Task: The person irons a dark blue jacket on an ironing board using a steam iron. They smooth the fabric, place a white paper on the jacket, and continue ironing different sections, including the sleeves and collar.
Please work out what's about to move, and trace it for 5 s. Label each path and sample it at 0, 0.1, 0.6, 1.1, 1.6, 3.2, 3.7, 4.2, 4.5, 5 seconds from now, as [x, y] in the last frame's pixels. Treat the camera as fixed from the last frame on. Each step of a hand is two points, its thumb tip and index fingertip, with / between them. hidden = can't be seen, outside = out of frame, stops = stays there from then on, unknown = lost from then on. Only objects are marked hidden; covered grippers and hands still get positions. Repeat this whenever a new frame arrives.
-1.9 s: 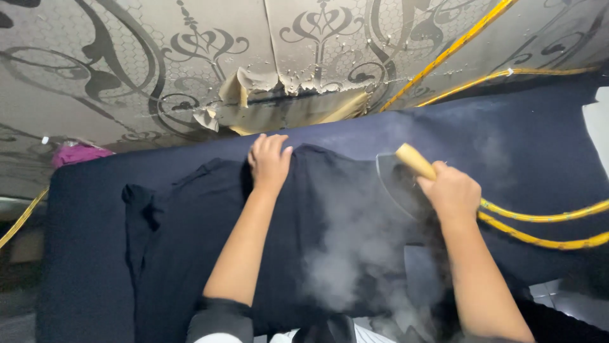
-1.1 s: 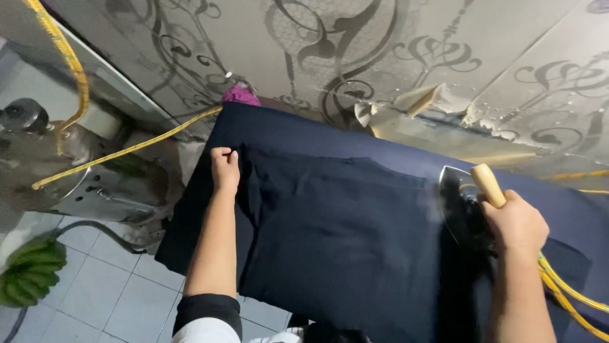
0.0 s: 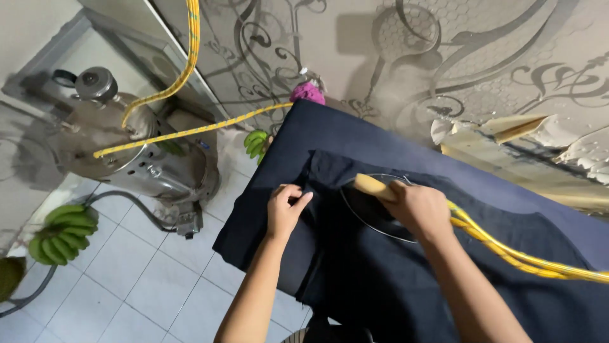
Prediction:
steam iron with wooden handle: [385, 204] [369, 184] [323, 208] [481, 284] [588, 331] [574, 197] stops
dark blue garment with white stripes: [428, 276] [429, 274] [414, 265] [414, 285] [414, 285] [455, 310] [487, 306] [418, 255] [418, 273] [476, 299]
left hand: [311, 191]/[302, 193] [309, 193]/[300, 195] [268, 190]/[265, 182] [438, 248]/[438, 222] [445, 271]/[448, 240] [382, 230]/[372, 209] [283, 255]/[251, 226] [315, 243]/[309, 220] [413, 222]/[423, 206] [457, 203]/[471, 201]
right hand: [386, 200]/[395, 189] [372, 186]/[381, 175] [325, 202]/[334, 195] [499, 302]/[512, 292] outside outside outside [381, 220]/[390, 195] outside/[546, 332] outside

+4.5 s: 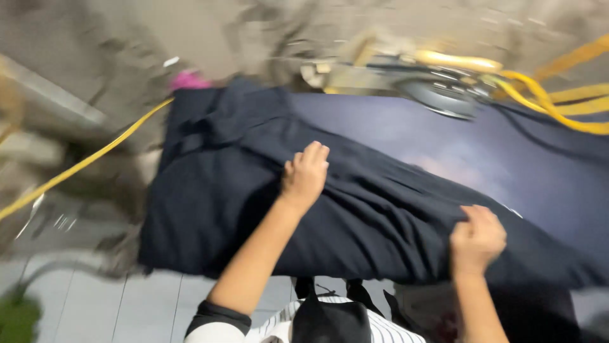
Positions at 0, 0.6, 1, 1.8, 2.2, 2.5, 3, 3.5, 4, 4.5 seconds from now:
dark blue garment with white stripes: [352, 210] [374, 205] [380, 195] [423, 195] [393, 217] [392, 204] [388, 168] [340, 146] [347, 159] [393, 182]
left hand: [326, 168]/[326, 149] [354, 134]/[363, 126] [414, 123]/[421, 110] outside [554, 199]/[586, 188] [412, 189]/[424, 172] [234, 223]/[208, 230] [215, 237]/[206, 243] [197, 234]/[196, 236] [283, 184]/[281, 175]
right hand: [470, 225]/[464, 208] outside outside outside outside unknown

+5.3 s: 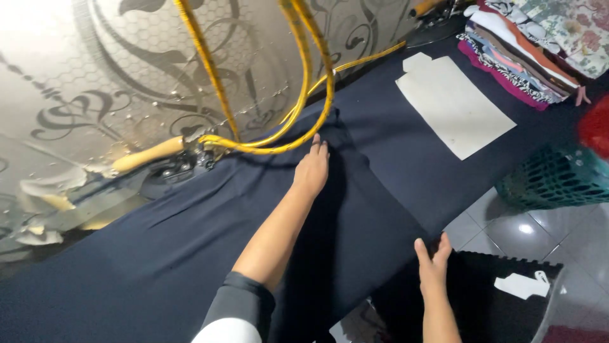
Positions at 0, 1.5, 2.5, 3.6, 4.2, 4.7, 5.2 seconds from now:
dark blue garment with white stripes: [214, 262] [214, 262] [191, 287] [152, 337] [173, 304] outside outside
white paper folding board: [455, 105] [469, 138] [117, 314] [68, 337] outside outside outside
left hand: [324, 155]/[322, 142] [339, 171]/[341, 160] outside outside outside outside outside
right hand: [420, 239]/[442, 232] [492, 195]/[501, 182] [167, 319]/[173, 297] outside/[125, 325] outside/[119, 333] outside outside

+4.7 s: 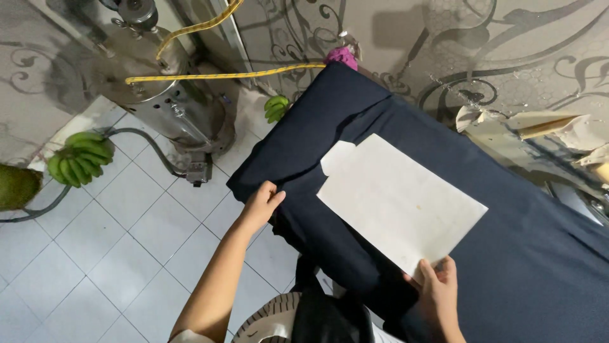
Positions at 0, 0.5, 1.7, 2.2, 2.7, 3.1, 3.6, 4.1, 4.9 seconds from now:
dark blue garment with white stripes: [466, 252] [468, 249] hidden hidden outside [465, 288] [428, 260] [460, 285] [492, 301]
white paper folding board: [400, 203] [358, 199] [354, 174] stops
left hand: [283, 193]/[274, 197] [286, 189]/[286, 190] unknown
right hand: [424, 260]/[434, 257] [392, 250]/[402, 243] [390, 296]/[409, 280] [379, 338]/[377, 325] outside outside outside outside outside

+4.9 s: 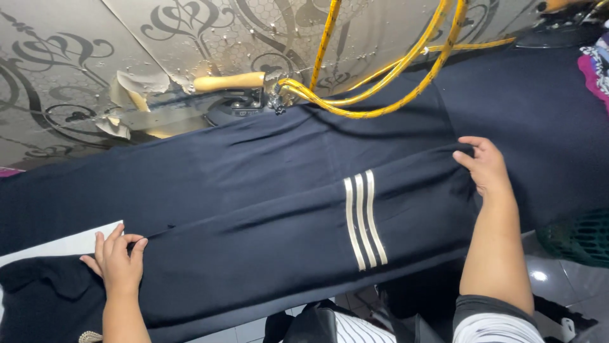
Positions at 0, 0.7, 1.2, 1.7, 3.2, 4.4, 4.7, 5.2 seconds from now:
steam iron with wooden handle: [238, 103] [238, 103] [238, 103] [238, 103] [238, 103] [238, 105] [242, 105] [318, 64]
dark blue garment with white stripes: [243, 224] [234, 215] [234, 215] [219, 201] [234, 214] [244, 220] stops
left hand: [144, 241]/[141, 245] [238, 253]/[225, 229] outside outside [95, 268]/[89, 258] [224, 194]/[203, 172] stops
right hand: [454, 155]/[460, 141] [412, 190]/[430, 169] [176, 242]/[163, 233] [99, 223]/[103, 222] [151, 277]/[137, 265] [248, 101]/[238, 79] [234, 98]/[239, 83] [304, 56]/[323, 42]

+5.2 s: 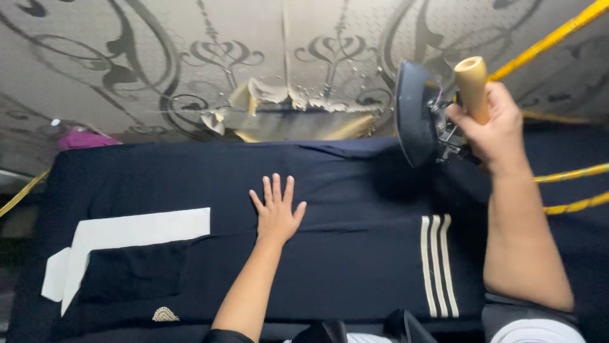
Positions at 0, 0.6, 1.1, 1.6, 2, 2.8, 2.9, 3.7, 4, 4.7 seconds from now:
steam iron with wooden handle: [442, 114] [475, 274] [514, 207] [459, 196] [365, 185] [287, 133] [285, 132] [285, 137] [289, 127] [289, 127]
dark blue garment with white stripes: [300, 233] [300, 233] [300, 233] [300, 233] [300, 233] [300, 233] [300, 233] [298, 236] [286, 244] [288, 233]
left hand: [304, 205]/[290, 177] [302, 203]/[289, 177] [300, 205]/[288, 178] [298, 206]/[285, 181] [293, 208]/[276, 183] [290, 211]/[272, 191] [289, 210]/[273, 191] [275, 221]/[275, 210] [253, 176]/[253, 166] [241, 160]/[240, 159]
right hand: [449, 109]/[471, 100] [485, 265]/[503, 266] [528, 190]/[544, 201] [471, 187]/[486, 183] [368, 179]/[371, 174] [279, 113]/[276, 105] [276, 110]/[271, 103] [275, 115]/[272, 112] [301, 146]/[297, 120] [486, 146]/[508, 142]

